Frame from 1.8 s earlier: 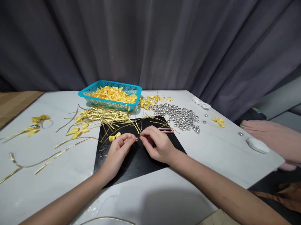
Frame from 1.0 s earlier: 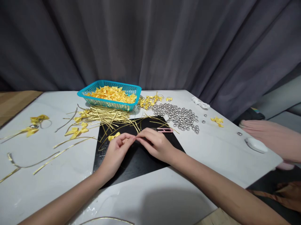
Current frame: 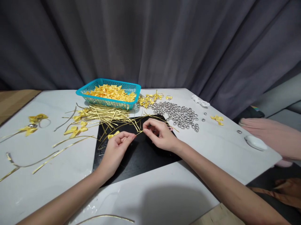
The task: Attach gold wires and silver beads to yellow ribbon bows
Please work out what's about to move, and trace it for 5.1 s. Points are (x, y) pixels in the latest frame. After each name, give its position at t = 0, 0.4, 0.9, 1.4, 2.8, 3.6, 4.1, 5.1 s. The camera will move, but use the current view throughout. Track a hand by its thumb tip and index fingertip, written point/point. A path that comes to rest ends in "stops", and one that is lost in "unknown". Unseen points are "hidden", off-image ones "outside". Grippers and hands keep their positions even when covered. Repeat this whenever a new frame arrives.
thin gold wire: (139, 133) (140, 133) (138, 139) (141, 137) (141, 137) (134, 131) stops
pink thread snips: (169, 129) (169, 129) (169, 129) hidden (161, 128) (147, 135) (142, 142) (138, 145)
left hand: (137, 134)/(136, 139) (138, 135)/(134, 141) (139, 137)/(135, 144) (139, 137)/(135, 144) (141, 134)/(140, 142) (135, 128)/(132, 141) (133, 127)/(129, 140) (135, 128)/(132, 141)
right hand: (144, 130)/(146, 133) (146, 130)/(148, 132) (140, 139)/(141, 140) (146, 136)/(148, 137) (161, 129)/(160, 126) (145, 131)/(149, 143) (137, 140)/(143, 153) (134, 137)/(139, 151)

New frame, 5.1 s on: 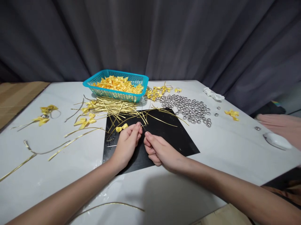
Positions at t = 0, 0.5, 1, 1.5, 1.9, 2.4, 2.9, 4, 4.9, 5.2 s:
pink thread snips: (148, 138) (150, 140) (150, 141) (150, 139) (149, 139) (148, 140) (148, 140) (148, 138) (159, 137) (156, 140)
left hand: (145, 121)/(141, 134) (144, 121)/(140, 135) (144, 120)/(140, 134) (144, 120)/(141, 134) (142, 120)/(141, 133) stops
right hand: (144, 130)/(149, 145) (144, 129)/(148, 143) (144, 130)/(149, 144) (143, 129)/(148, 143) (144, 129)/(148, 144) (142, 129)/(147, 144) (141, 129)/(147, 144) (142, 129)/(148, 143) (151, 126)/(158, 141) (148, 129)/(155, 144)

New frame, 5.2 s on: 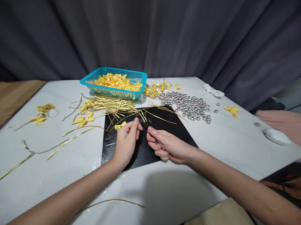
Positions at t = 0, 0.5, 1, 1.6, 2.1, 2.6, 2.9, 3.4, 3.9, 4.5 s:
right hand: (147, 126)/(155, 141) (146, 126)/(153, 141) (146, 126)/(152, 141) (144, 126)/(150, 142) (144, 126)/(149, 141) (143, 126)/(150, 141) (148, 122)/(152, 137) (145, 126)/(149, 141) (144, 127)/(150, 143) (142, 125)/(147, 141)

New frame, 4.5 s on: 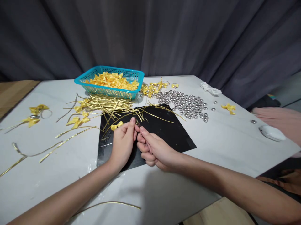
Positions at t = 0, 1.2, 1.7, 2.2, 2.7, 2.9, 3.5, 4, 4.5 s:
thin gold wire: (137, 122) (137, 123) (134, 124) (151, 117) (149, 128) (141, 134) (142, 130) (141, 118) (150, 114)
pink thread snips: (145, 138) (156, 120) (158, 121) (158, 121) (158, 121) (158, 121) (158, 121) hidden hidden
yellow ribbon bow: (117, 126) (117, 126) (117, 126) (117, 126) (117, 126) (117, 126) (117, 126) (117, 125) (139, 132)
left hand: (136, 117)/(136, 135) (135, 117)/(137, 133) (134, 117)/(133, 134) (143, 131)/(143, 139) (143, 136)/(139, 140) (143, 136)/(137, 139) (139, 132)/(138, 134) (115, 125)/(115, 126) (140, 136)/(139, 128)
right hand: (138, 125)/(143, 140) (150, 122)/(158, 125) (131, 123)/(135, 125) (159, 102)/(162, 105) (153, 110)/(151, 112) (141, 135)/(139, 134) (143, 131)/(142, 131) (147, 119)/(143, 118) (154, 113)/(152, 113)

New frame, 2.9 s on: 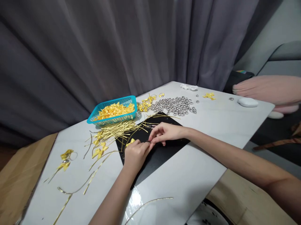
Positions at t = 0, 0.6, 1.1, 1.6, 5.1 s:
thin gold wire: (151, 142) (150, 139) (146, 131) (151, 125) (148, 128)
yellow ribbon bow: (130, 143) (130, 143) (130, 143) (149, 141) (150, 138)
left hand: (152, 143)/(150, 148) (149, 141)/(149, 144) (129, 144)/(129, 145) (151, 143)/(147, 138) unknown
right hand: (151, 142)/(149, 143) (151, 139)/(150, 140) (151, 130)/(147, 130) (153, 123)/(153, 124) (148, 124)/(150, 125)

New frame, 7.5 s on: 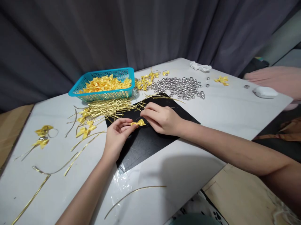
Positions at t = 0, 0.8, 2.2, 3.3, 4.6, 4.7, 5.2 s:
thin gold wire: (140, 117) (139, 121) (139, 123) (142, 125) (137, 126) (137, 125) (142, 121)
left hand: (140, 124)/(133, 121) (137, 123)/(132, 122) (137, 124)/(130, 123) (139, 134)/(139, 149) (132, 129)/(133, 137) (131, 128)/(130, 135) (134, 134)/(137, 144)
right hand: (145, 117)/(141, 117) (146, 120)/(141, 122) (146, 122)/(143, 124) (144, 128)/(141, 127) (140, 128)/(139, 125) (139, 128)/(138, 127) (143, 123)/(141, 120)

